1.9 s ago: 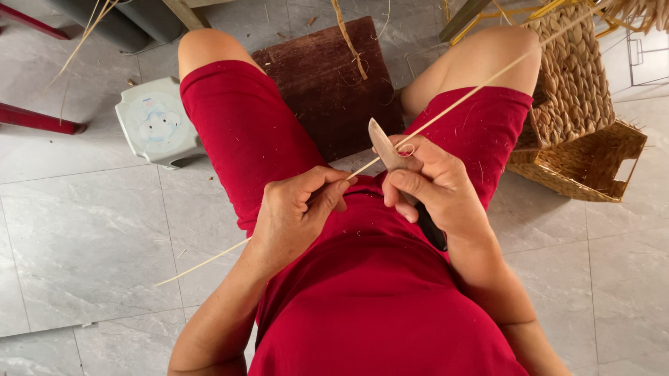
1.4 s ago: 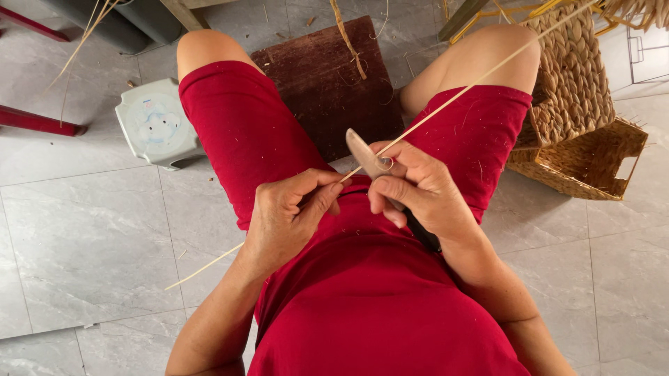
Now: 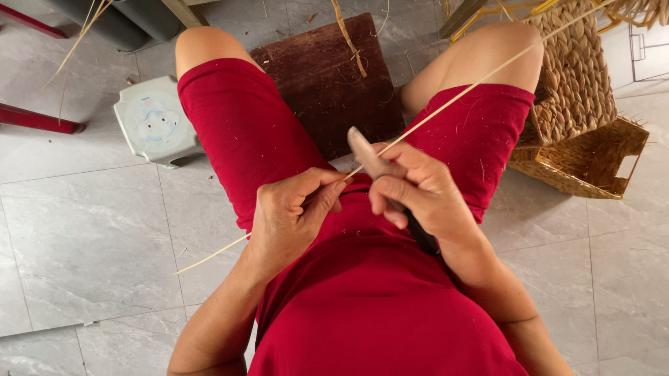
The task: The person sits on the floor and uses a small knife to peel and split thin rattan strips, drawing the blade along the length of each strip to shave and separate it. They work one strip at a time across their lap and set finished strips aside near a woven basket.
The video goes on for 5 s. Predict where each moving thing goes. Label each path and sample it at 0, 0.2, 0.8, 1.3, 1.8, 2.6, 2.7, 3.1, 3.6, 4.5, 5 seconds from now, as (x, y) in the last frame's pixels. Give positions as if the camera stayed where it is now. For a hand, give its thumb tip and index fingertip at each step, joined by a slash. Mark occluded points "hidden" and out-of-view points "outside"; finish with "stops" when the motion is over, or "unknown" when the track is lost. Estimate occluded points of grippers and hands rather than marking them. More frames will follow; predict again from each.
small knife with black handle: (391, 189) (439, 159) (417, 187) (401, 184) (392, 266) (415, 289) (433, 307) (575, 206) (428, 170) (419, 173) (381, 185)
long thin rattan strip: (376, 156) (378, 158) (351, 165) (338, 172) (365, 169) (340, 100) (333, 85) (357, 103) (376, 160) (382, 152) (377, 150)
fine rattan sliver: hidden hidden (385, 147) (377, 174) (358, 236) (361, 225) (376, 264) (407, 254) (446, 243) stops
left hand: (340, 184)/(345, 181) (332, 189)/(338, 187) (320, 177)/(329, 160) (334, 171)/(335, 161) (360, 176)/(361, 159) (344, 90)/(354, 100) (337, 72)/(347, 82) (349, 107)/(362, 105) (351, 178)/(360, 173) (352, 172)/(360, 170) (339, 177)/(346, 176)
right hand: (383, 179)/(370, 161) (435, 138)/(422, 120) (407, 190)/(414, 113) (393, 188)/(380, 151) (401, 269)/(365, 251) (423, 299)/(391, 286) (445, 310)/(415, 307) (597, 182)/(614, 131) (412, 155)/(407, 127) (420, 157)/(412, 128) (374, 183)/(366, 165)

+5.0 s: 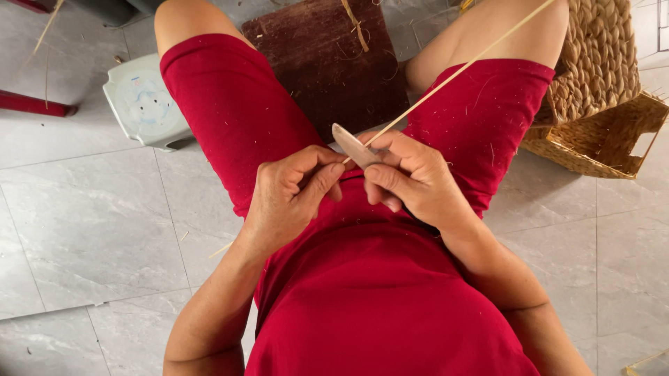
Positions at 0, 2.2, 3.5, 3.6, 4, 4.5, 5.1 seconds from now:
small knife with black handle: (383, 171) (614, 111) hidden hidden outside outside outside
long thin rattan strip: (378, 135) (371, 140) (191, 1) outside outside outside hidden
left hand: (338, 164)/(346, 163) (276, 227)/(292, 209) (166, 124)/(170, 108) (163, 115)/(168, 96) outside outside outside
right hand: (375, 170)/(367, 150) (646, 30)/(649, 3) unknown

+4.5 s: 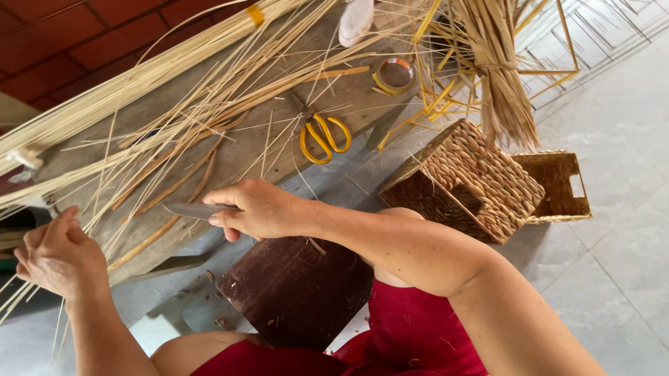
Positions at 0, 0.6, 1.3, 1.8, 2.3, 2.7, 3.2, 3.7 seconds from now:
small knife with black handle: (225, 214) (259, 148) (359, 110) (363, 114) (372, 115) (322, 141) (240, 186) (308, 121)
left hand: (75, 228)/(80, 215) (96, 204)/(79, 204) (149, 226)/(136, 218) (149, 234)/(131, 223) unknown
right hand: (216, 222)/(203, 206) (243, 143)/(240, 147) (349, 93)/(344, 95) (356, 90)/(351, 97) (357, 88)/(359, 91) (309, 99)/(283, 108) (219, 187)/(196, 181) (289, 138)/(279, 149)

